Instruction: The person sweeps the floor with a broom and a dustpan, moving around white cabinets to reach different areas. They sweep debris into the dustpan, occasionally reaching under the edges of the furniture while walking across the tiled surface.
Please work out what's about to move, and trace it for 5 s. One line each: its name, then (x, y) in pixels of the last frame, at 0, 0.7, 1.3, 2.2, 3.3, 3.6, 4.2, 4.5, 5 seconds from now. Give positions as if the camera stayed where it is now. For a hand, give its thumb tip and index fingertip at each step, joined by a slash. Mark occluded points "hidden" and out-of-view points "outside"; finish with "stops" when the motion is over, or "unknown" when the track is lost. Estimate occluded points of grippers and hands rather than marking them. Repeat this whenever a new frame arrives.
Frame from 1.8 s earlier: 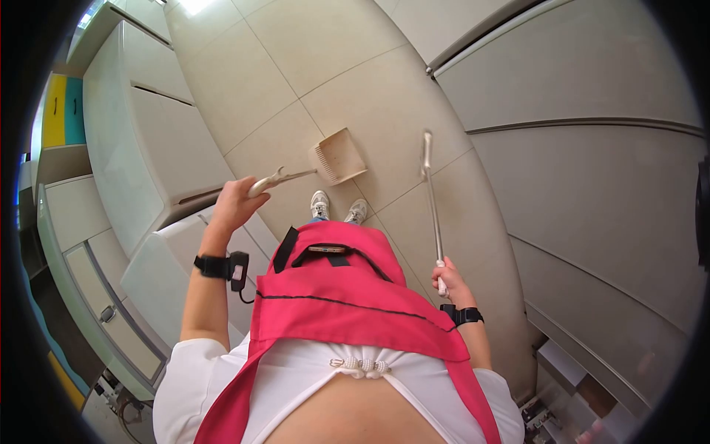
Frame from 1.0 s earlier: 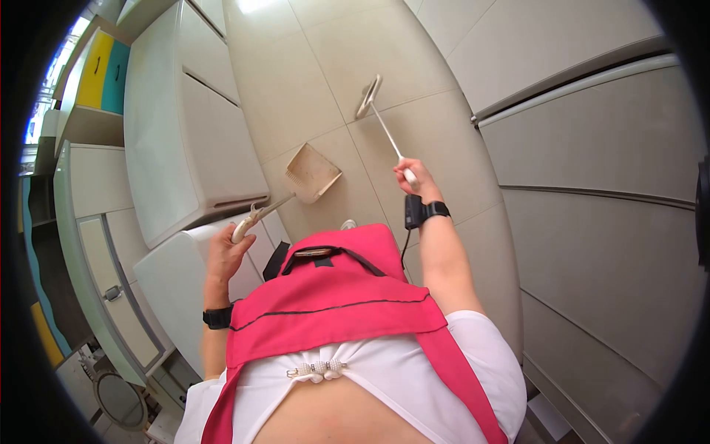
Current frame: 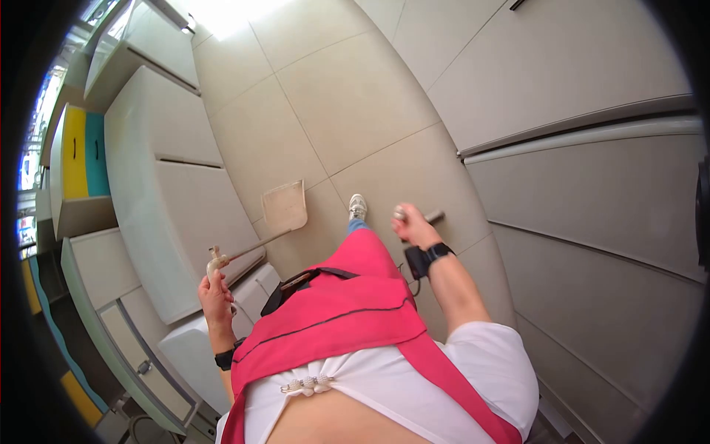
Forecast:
beige long-handled dustpan: (284, 208) (282, 139) (295, 112) (298, 112) (298, 112) (298, 112) (294, 103) (290, 103) (277, 147)
white broom with metal handle: (425, 218) (431, 136) (415, 129) (430, 174) (451, 184) (432, 142) (347, 26) (371, 34) (324, 18)
left hand: (215, 269)/(222, 276) (198, 142)/(202, 151) (225, 96)/(218, 99) unknown
right hand: (398, 204)/(401, 212) (434, 197)/(438, 189) (402, 150)/(405, 152) (439, 205)/(439, 205) (455, 228)/(457, 227) (432, 157)/(438, 155) (362, 53)/(365, 50) (369, 60)/(372, 57) (336, 20)/(337, 20)

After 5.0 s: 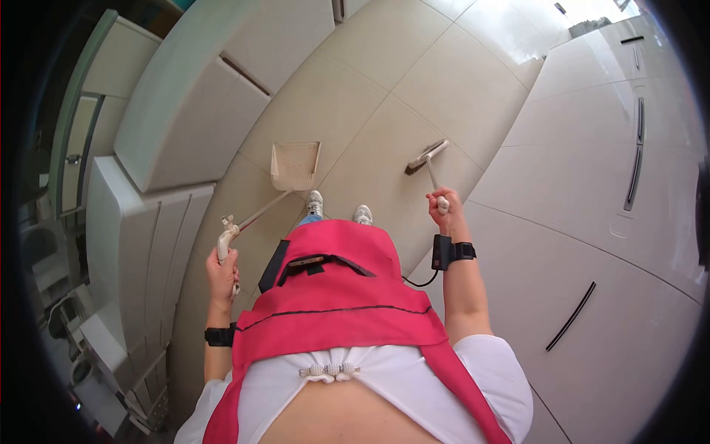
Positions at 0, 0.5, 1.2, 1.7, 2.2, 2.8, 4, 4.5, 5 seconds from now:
beige long-handled dustpan: (294, 166) (255, 230) (258, 294) (252, 297) (254, 281) (257, 300) (321, 80) (354, 36) (383, 22)
white broom with metal handle: (433, 175) (388, 219) (287, 278) (335, 247) (326, 226) (213, 291) (411, 21) (446, 129) (332, 176)
left hand: (235, 250)/(232, 253) (214, 312)/(217, 314) (248, 379)/(251, 379) (241, 374)/(244, 375) (253, 382)/(256, 383) (242, 381)/(244, 382) (229, 86)/(222, 92) outside outside
right hand: (431, 193)/(434, 193) (395, 230)/(395, 230) (336, 300)/(329, 286) (389, 270)/(391, 259) (355, 257)/(356, 257) (241, 289)/(239, 282) (438, 62)/(438, 61) (391, 171)/(396, 173) (319, 179)/(320, 187)

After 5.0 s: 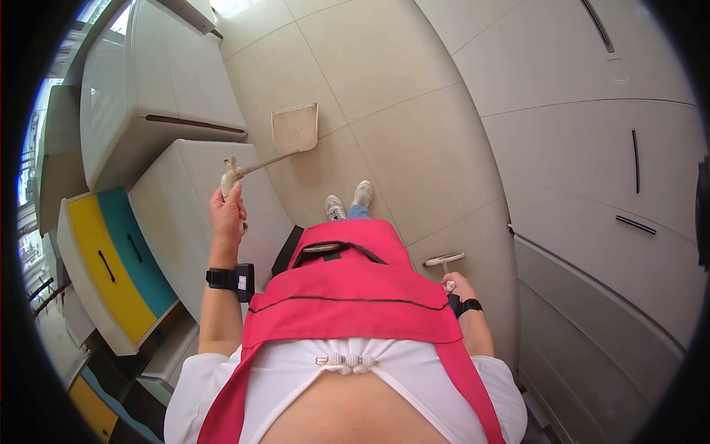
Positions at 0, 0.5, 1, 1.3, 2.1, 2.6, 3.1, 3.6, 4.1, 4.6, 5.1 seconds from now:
beige long-handled dustpan: (295, 130) (282, 125) (292, 119) (308, 122) (309, 78) (289, 64) (276, 59) (282, 58) (288, 92) (341, 136) (359, 148)
white broom with metal handle: (446, 268) (375, 140) (418, 132) (468, 218) (486, 127) outside outside outside (340, 44) outside (310, 80)
left hand: (239, 183)/(239, 188) (244, 170)/(244, 174) (236, 143)/(235, 151) (234, 146)/(234, 153) (231, 148)/(231, 152) (228, 151)/(227, 155) (226, 150)/(226, 157) (302, 142)/(305, 150) (376, 144)/(379, 154) (427, 200)/(431, 201) (456, 191)/(461, 193)
right hand: (444, 278)/(449, 280) (373, 168)/(378, 165) (429, 210)/(436, 188) (461, 266)/(465, 259) (459, 134)/(463, 136) (408, 1)/outside outside outside (380, 16)/(380, 18) outside (356, 38)/(351, 44)

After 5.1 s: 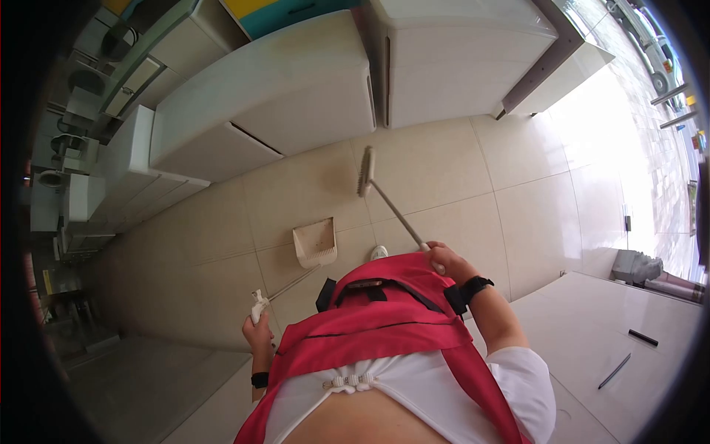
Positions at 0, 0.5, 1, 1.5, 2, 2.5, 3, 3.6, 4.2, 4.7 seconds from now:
beige long-handled dustpan: (315, 244) (370, 205) (491, 136) (562, 126) (591, 124) (596, 122) (597, 131) (594, 154) (595, 160) (597, 152)
white broom with metal handle: (395, 211) (418, 169) (533, 138) (577, 195) (551, 225) (572, 170) (580, 200) (507, 288) (580, 251) (614, 228)
left hand: (265, 312)/(263, 315) (305, 272)/(300, 277) (442, 149)/(434, 150) (526, 94)/(521, 91) (571, 88)/(568, 87) (585, 100)/(581, 99) (591, 103)/(587, 102) (589, 106)/(584, 104) (587, 113)/(582, 111) (589, 107)/(583, 105)
right hand: (426, 260)/(423, 254) (448, 200)/(447, 196) (552, 176)/(551, 174) (574, 231)/(574, 229) (538, 225)/(532, 234) (570, 168)/(568, 171) (561, 202)/(560, 208) (505, 277)/(505, 280) (582, 218)/(579, 220) (603, 231)/(603, 234)

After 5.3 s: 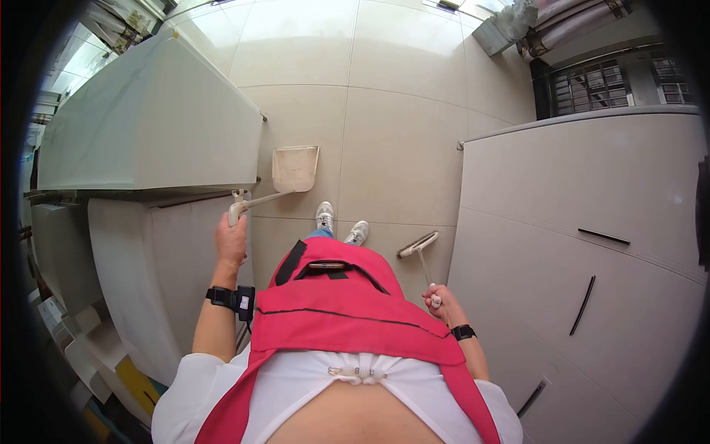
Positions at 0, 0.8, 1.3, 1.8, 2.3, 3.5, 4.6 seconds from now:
beige long-handled dustpan: (295, 170) (272, 159) (260, 157) (262, 152) (298, 219) (313, 240) (296, 155)
white broom with metal handle: (424, 265) (391, 165) (342, 178) (347, 110) (335, 155) (320, 155) (313, 76)
left hand: (243, 217)/(241, 217) (244, 216)/(240, 219) (240, 217)/(237, 219) (260, 240)/(255, 248) (346, 335)/(350, 334) (357, 342)/(360, 342) (340, 270)/(343, 272)
right hand: (425, 293)/(430, 288) (403, 234)/(405, 220) (355, 197)/(356, 196) (393, 159)/(388, 148) (399, 151)/(391, 152) (382, 141)/(374, 142) (374, 86)/(367, 84)

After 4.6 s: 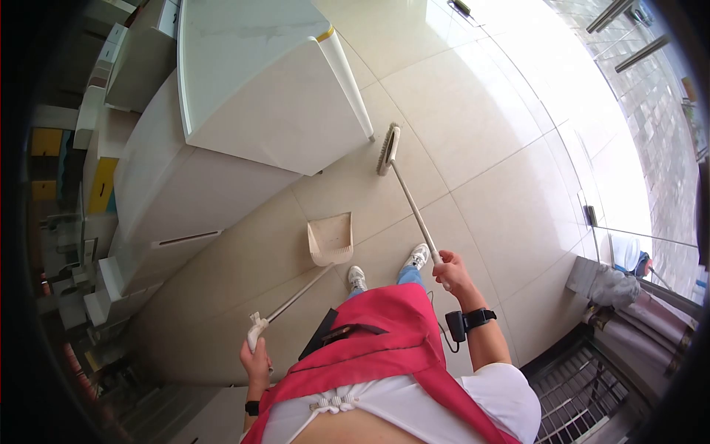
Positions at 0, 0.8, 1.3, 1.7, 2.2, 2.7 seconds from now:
beige long-handled dustpan: (331, 241) (366, 236) (417, 231) (482, 225) (549, 234) (583, 271)
white broom with metal handle: (412, 203) (460, 222) (480, 268) (510, 301) (514, 354) (533, 370)
left hand: (262, 339)/(263, 340) (289, 327)/(287, 331) (330, 287)/(323, 293) (392, 232)/(386, 233) (504, 199)/(497, 198) (577, 241)/(572, 238)
right hand: (433, 268)/(432, 260) (482, 276)/(481, 265) (497, 320)/(496, 311) (494, 364)/(497, 356) (472, 378)/(478, 372) (518, 358)/(516, 358)

